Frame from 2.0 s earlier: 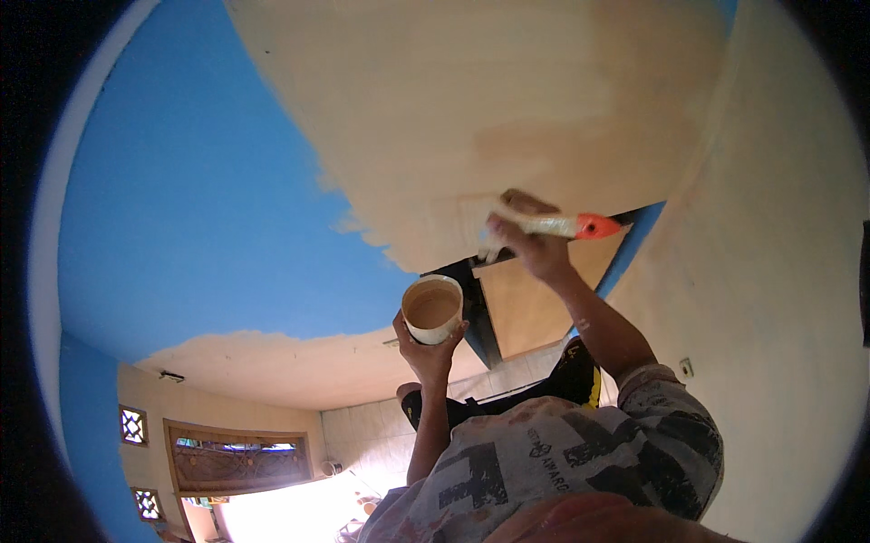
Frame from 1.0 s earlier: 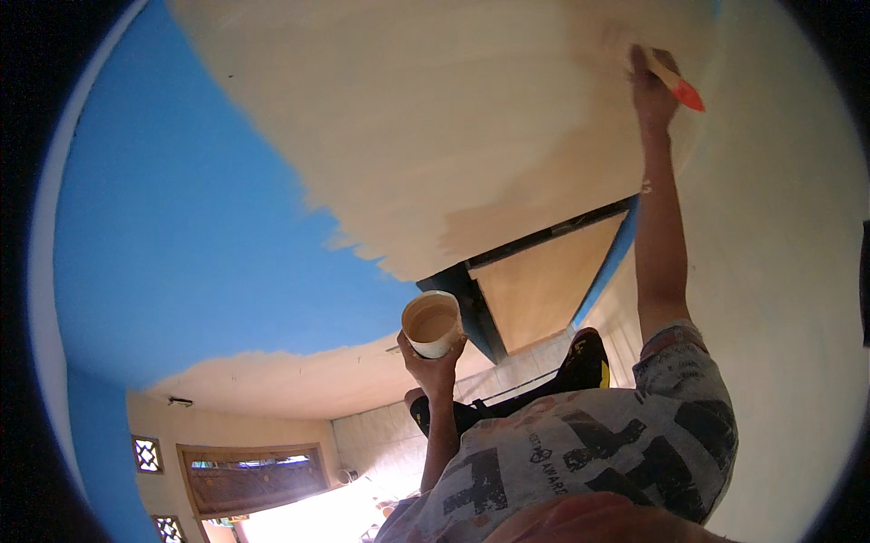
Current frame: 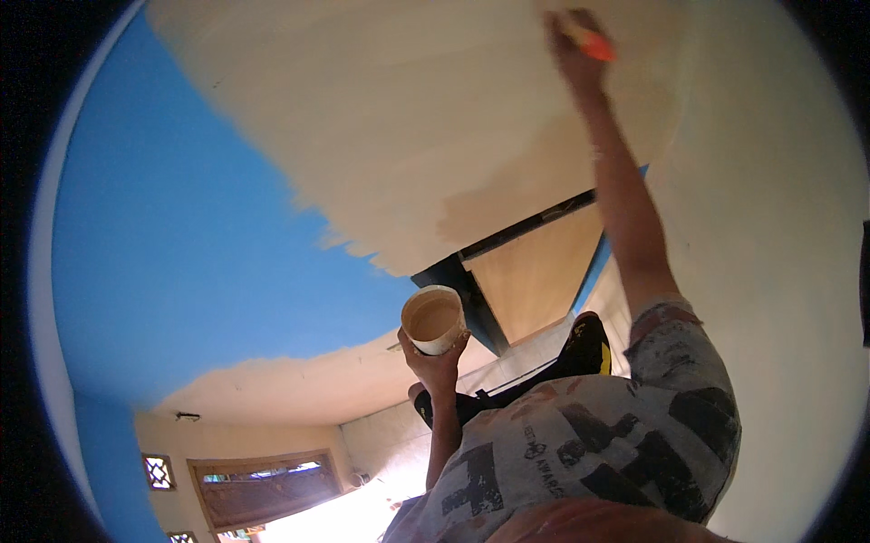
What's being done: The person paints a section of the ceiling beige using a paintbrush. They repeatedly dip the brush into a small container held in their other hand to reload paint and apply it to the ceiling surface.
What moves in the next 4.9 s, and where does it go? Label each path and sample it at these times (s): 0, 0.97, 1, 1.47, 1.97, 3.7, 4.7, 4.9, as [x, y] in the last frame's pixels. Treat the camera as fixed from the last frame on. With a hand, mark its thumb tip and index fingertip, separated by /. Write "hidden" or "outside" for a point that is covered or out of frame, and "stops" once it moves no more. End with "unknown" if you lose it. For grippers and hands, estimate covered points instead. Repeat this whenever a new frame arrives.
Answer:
paintbrush with orange-tipped handle: [580, 35] [598, 66] [572, 66] [489, 85] [681, 284] [501, 271] [484, 285] [500, 280]
small white paint cup: [432, 320] [445, 321] [444, 323] [426, 337] [449, 329] [473, 326] [466, 327] [463, 323]
left hand: [467, 329]/[414, 314] [479, 332]/[427, 316] [478, 333]/[426, 318] [461, 342]/[411, 328] [484, 343]/[432, 326] [509, 344]/[446, 314] [500, 340]/[440, 317] [497, 335]/[438, 315]
right hand: [547, 20]/[557, 25] [571, 52]/[580, 55] [542, 50]/[551, 53] [445, 77]/[450, 58] [671, 273]/[680, 266] [486, 315]/[474, 282] [472, 324]/[456, 291] [480, 302]/[482, 283]

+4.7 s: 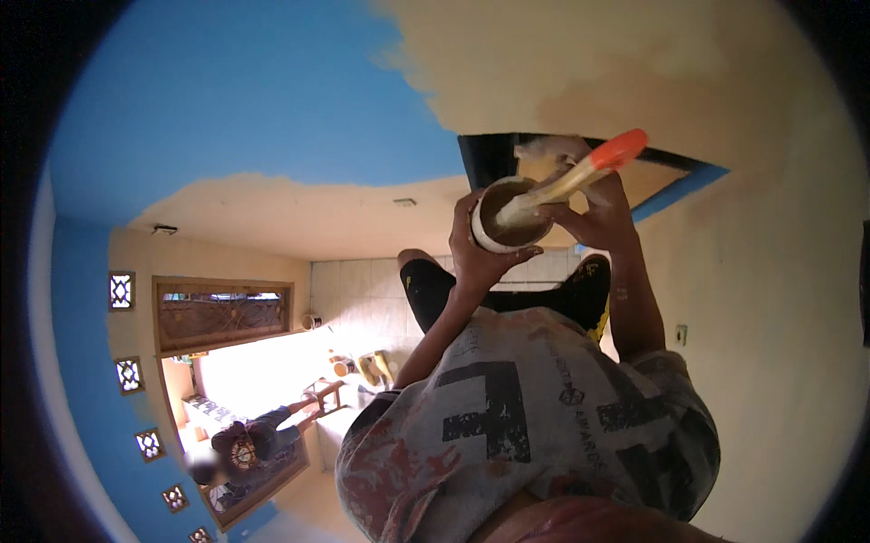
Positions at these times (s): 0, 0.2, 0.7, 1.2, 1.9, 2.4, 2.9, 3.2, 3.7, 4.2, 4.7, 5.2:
paintbrush with orange-tipped handle: [568, 182] [581, 186] [599, 193] [583, 193] [602, 184] [606, 139] hidden hidden hidden [452, 50] [473, 28] [494, 8]
small white paint cup: [511, 216] [509, 210] [503, 206] [494, 198] [498, 197] [490, 195] [465, 196] [449, 201] [439, 212] [437, 215] [440, 226] [431, 239]
left hand: [540, 247]/[487, 192] [537, 239]/[485, 189] [531, 231]/[480, 190] [526, 224]/[469, 184] [526, 224]/[470, 187] [519, 220]/[463, 185] [496, 216]/[438, 192] [482, 218]/[423, 199] [469, 226]/[411, 210] [471, 229]/[415, 210] [470, 241]/[414, 222] [460, 253]/[407, 235]
right hand: [534, 217]/[534, 173] [549, 197]/[560, 179] [567, 184]/[575, 172] [557, 191]/[569, 188] [567, 184]/[576, 175] [583, 134]/[588, 125] unknown

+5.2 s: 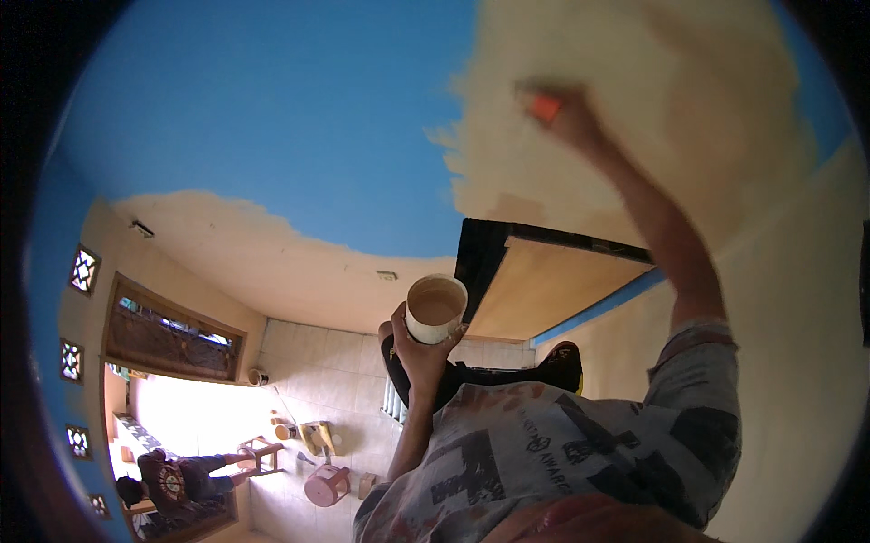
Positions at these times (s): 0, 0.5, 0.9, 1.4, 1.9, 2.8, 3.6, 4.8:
paintbrush with orange-tipped handle: [537, 103] [531, 165] [538, 149] [546, 129] hidden hidden [484, 171] hidden
small white paint cup: [435, 308] [451, 306] [451, 304] [442, 306] [438, 303] [437, 305] [408, 326] [428, 317]
left hand: [463, 326]/[412, 301] [479, 327]/[429, 296] [478, 326]/[428, 292] [467, 325]/[417, 294] [466, 323]/[414, 295] [468, 326]/[412, 297] [440, 346]/[385, 320] [460, 339]/[411, 309]
right hand: [524, 108]/[526, 98] [530, 165]/[517, 146] outside [535, 138]/[531, 127] unknown

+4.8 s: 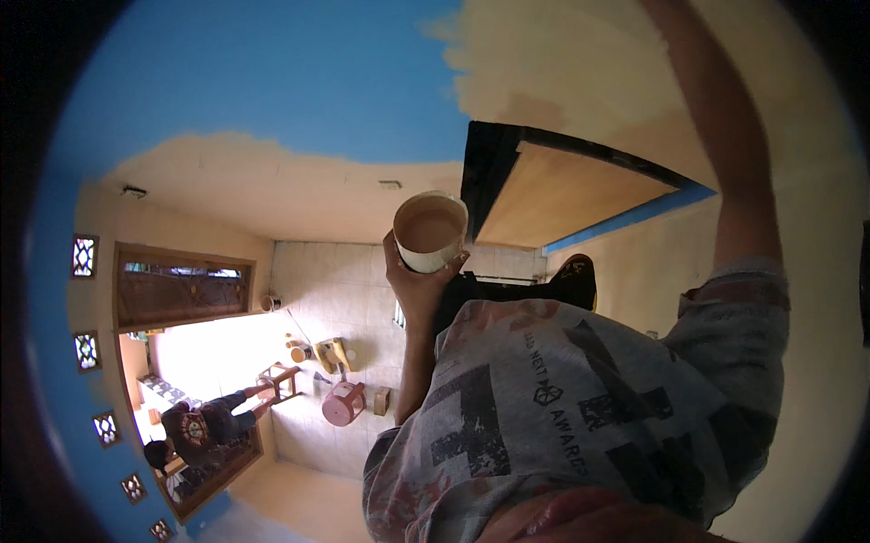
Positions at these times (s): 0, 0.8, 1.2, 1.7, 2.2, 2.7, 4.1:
paintbrush with orange-tipped handle: hidden [648, 24] [524, 144] [564, 44] [567, 85] hidden hidden
small white paint cup: [430, 231] [442, 227] [416, 231] [449, 218] [437, 212] stops
left hand: [465, 253]/[410, 223] [471, 251]/[424, 219] [452, 251]/[401, 221] [478, 243]/[430, 209] [462, 238]/[419, 208] [460, 232]/[417, 205] [459, 237]/[421, 199]

